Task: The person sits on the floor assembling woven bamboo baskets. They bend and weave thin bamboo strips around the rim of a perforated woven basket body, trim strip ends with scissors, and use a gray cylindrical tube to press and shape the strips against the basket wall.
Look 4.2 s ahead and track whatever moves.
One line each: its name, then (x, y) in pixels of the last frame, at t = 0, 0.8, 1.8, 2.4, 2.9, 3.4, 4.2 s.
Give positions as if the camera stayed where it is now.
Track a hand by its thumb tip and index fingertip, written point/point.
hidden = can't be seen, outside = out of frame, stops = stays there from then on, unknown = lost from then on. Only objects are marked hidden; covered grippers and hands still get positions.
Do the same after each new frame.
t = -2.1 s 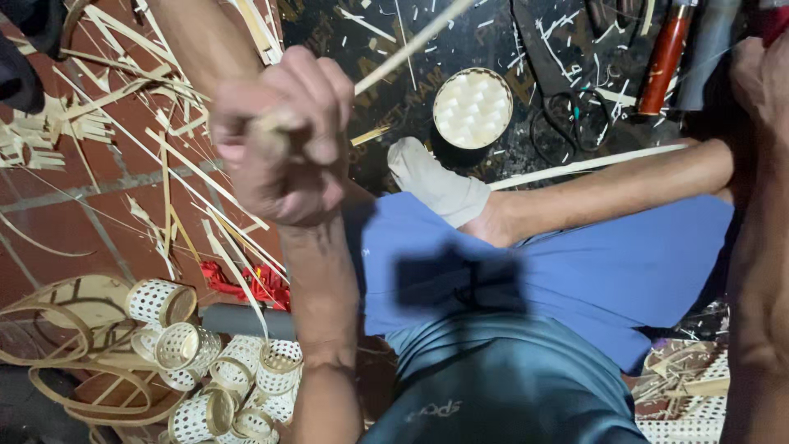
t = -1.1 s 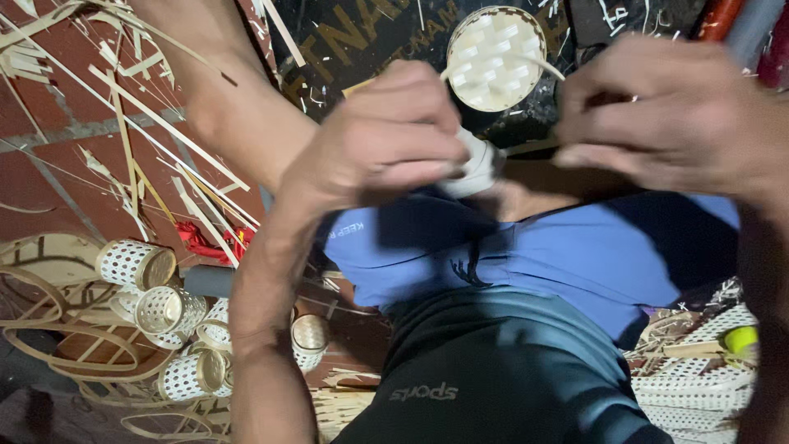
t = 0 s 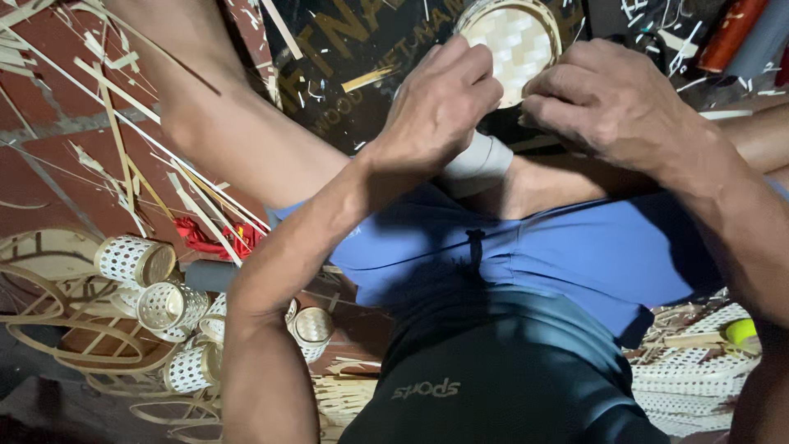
thin bamboo strip: (510, 6) (511, 0) (559, 42) (563, 37) (503, 95) (497, 91) hidden
left hand: (485, 109)/(487, 104) (481, 121)/(490, 98) (481, 113)/(488, 94) (486, 112)/(489, 102) (466, 109)/(486, 88) (452, 114)/(481, 86) (503, 99)/(511, 83)
right hand: (553, 122)/(533, 103) (522, 110)/(516, 86) (531, 94)/(521, 86) (532, 97)/(521, 79) (523, 97)/(518, 78) (520, 95)/(515, 75) (526, 100)/(520, 77)

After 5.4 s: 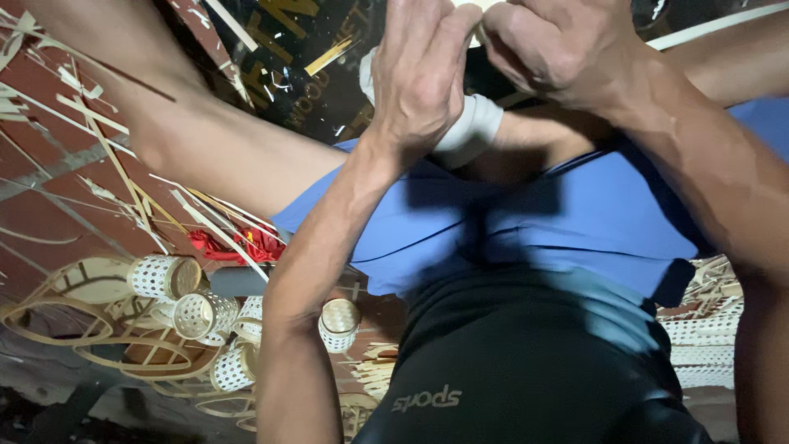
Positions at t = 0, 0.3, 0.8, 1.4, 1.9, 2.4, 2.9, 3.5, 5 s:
small woven bamboo basket: (478, 10) (485, 13) (497, 20) (492, 19) (480, 12) hidden hidden hidden outside
left hand: (463, 41)/(473, 7) (459, 41)/outside (461, 49)/outside (454, 52)/(481, 21) (456, 43)/(475, 19) (466, 14)/outside (465, 35)/outside (468, 35)/outside (458, 45)/(478, 10)
right hand: (503, 25)/(509, 28) (515, 30)/(519, 28) (534, 23)/(545, 19) (528, 18)/(529, 22) (512, 41)/(505, 20) (543, 4)/outside (528, 4)/(534, 13) (508, 21)/(510, 11) outside

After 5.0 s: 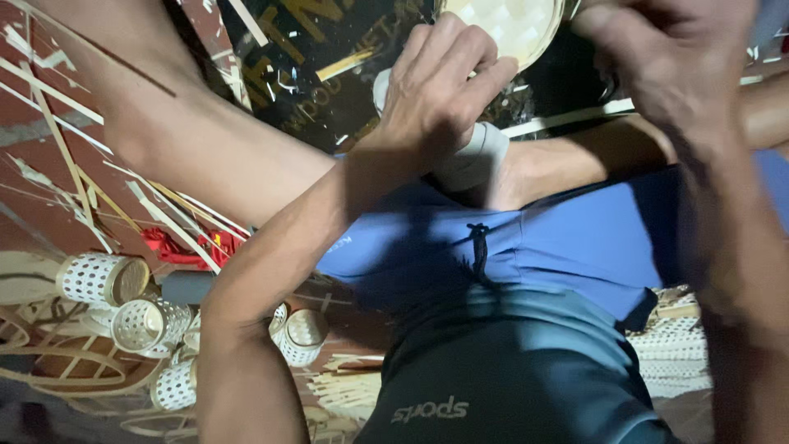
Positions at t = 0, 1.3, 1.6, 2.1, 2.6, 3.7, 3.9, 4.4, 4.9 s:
small woven bamboo basket: (512, 25) (470, 44) (474, 54) (473, 67) (483, 71) (481, 85) (484, 93) (489, 93) (493, 104)
thin bamboo strip: (550, 39) (517, 43) (521, 52) (519, 67) (524, 83) (525, 93) (529, 115) (532, 125) (542, 101)
left hand: (485, 84)/(510, 57) outside (469, 2)/outside (474, 8)/outside (449, 21)/(474, 4) (453, 69)/(459, 46) (462, 93)/(467, 69) (482, 95)/(483, 74) (475, 77)/(468, 56)
right hand: (552, 16)/(543, 6) outside (504, 2)/outside (499, 20)/(493, 2) (514, 23)/(500, 19) (502, 36)/(500, 41) (515, 76)/(508, 60) (514, 87)/(504, 63) (514, 66)/(506, 65)

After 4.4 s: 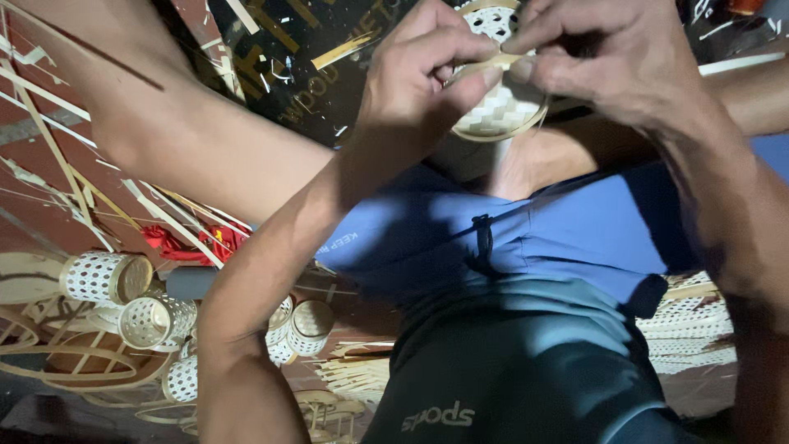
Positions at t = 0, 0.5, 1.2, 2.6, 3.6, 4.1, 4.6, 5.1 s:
small woven bamboo basket: (497, 74) (500, 85) (511, 80) (510, 81) (509, 54) (486, 15) stops
thin bamboo strip: (544, 109) (553, 82) (565, 81) (561, 78) (518, 133) hidden hidden hidden
long gray tube: outside outside outside outside outside outside outside (742, 125)
left hand: (490, 77)/(490, 54) (481, 58)/(474, 34) (477, 72)/(477, 44) (480, 117)/(466, 40) (445, 118)/(412, 14) (416, 65)/outside (401, 26)/outside (591, 197)/(606, 103)
right hand: (524, 67)/(512, 41) (522, 44)/(514, 42) (539, 46)/(540, 39) (523, 113)/(551, 58) (569, 92)/(600, 78) outside unknown

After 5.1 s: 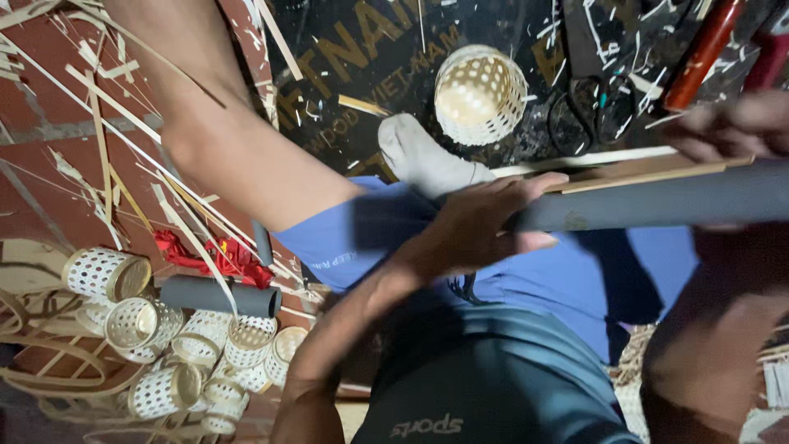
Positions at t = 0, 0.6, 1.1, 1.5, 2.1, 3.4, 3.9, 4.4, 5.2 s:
small woven bamboo basket: (480, 95) (497, 107) (539, 154) (535, 160) (549, 161) (545, 168) (543, 162) (556, 169) (535, 168)
long gray tube: (672, 201) (630, 239) (607, 253) (580, 268) (627, 242) (587, 251) (580, 246) (590, 256) (588, 291)
left hand: (554, 246)/(566, 172) (462, 109)/(467, 76) (508, 169)/(509, 142) (500, 164)/(506, 141) (539, 202)/(530, 137) (536, 148)/(559, 128) (514, 156)/(540, 123) (522, 165)/(560, 131) (507, 167)/(516, 130)
right hand: (668, 196)/(661, 196) (717, 326)/(709, 320) (686, 346)/(685, 343) (669, 344)/(623, 325) (729, 332)/(660, 308) (686, 362)/(626, 325) (702, 351)/(618, 303) (758, 415)/(617, 320) (725, 390)/(610, 306)

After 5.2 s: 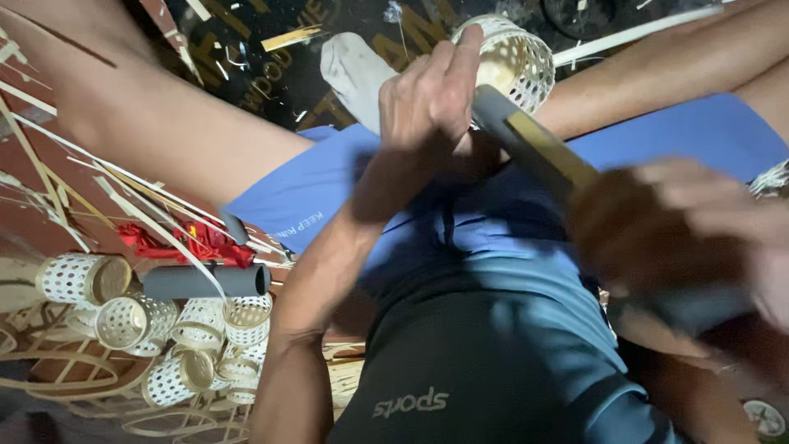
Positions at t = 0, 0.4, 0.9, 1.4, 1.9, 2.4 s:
small woven bamboo basket: (505, 69) (511, 74) (512, 78) (517, 54) (520, 38) (515, 53)
long gray tube: (579, 203) (565, 167) (616, 203) (616, 151) (582, 162) (655, 177)
left hand: (471, 72)/(474, 21) (488, 67)/(478, 25) (480, 62)/(478, 33) (488, 34)/(490, 8) (487, 14)/(484, 2) (503, 40)/outside
right hand: (746, 289)/(598, 213) (673, 251)/(596, 207) (687, 235)/(629, 200) outside/(644, 195) outside/(616, 186) outside/(681, 199)

